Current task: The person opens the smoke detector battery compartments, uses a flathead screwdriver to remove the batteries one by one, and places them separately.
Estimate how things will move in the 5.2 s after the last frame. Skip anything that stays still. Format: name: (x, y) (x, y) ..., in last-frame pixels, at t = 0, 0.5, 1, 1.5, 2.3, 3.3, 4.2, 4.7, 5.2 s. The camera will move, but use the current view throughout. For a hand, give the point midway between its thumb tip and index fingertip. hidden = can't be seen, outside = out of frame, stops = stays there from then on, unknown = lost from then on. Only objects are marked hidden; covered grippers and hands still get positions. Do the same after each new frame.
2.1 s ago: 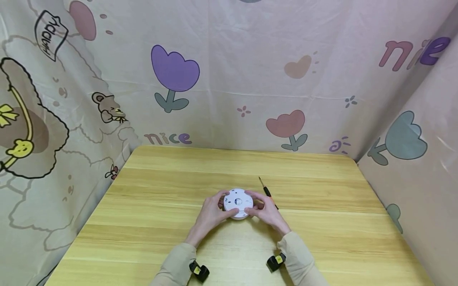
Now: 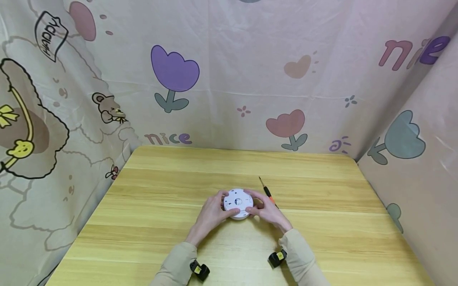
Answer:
white oblong mounting plate: (238, 202) (239, 202) (239, 202) (239, 202) (239, 202) (239, 202) (239, 199) (238, 197) (248, 192)
left hand: (230, 204) (230, 204) (230, 203) (231, 203) (231, 204) (231, 204) (225, 198) (225, 196) (230, 199)

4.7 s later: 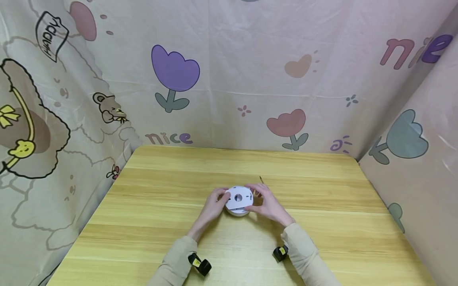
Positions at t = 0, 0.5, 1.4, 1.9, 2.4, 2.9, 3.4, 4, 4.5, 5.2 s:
white oblong mounting plate: (239, 197) (249, 192) (273, 182) (283, 183) (291, 183) stops
right hand: (241, 199) (250, 197) (275, 189) (285, 188) (293, 188) (295, 188) (295, 190) (295, 192) (296, 192) (290, 190)

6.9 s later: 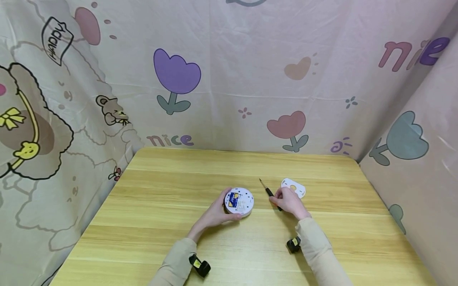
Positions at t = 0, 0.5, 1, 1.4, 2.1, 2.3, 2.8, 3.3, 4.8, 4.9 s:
black and orange screwdriver: (271, 195) (271, 189) (272, 185) (272, 186) (273, 186) (273, 185) (269, 187) (264, 187) stops
left hand: (231, 204) (230, 203) (227, 203) (225, 203) (223, 202) (222, 200) (224, 198) (225, 196) stops
right hand: (269, 202) (269, 196) (271, 190) (271, 189) (272, 187) (272, 184) (267, 184) (259, 187) (254, 189) (255, 188)

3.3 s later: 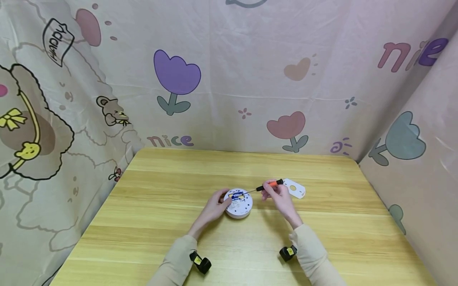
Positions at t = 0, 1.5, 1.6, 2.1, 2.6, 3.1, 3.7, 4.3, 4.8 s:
right hand: (259, 187) (254, 189) (255, 189) (260, 189) (249, 190) (254, 187) (260, 187) stops

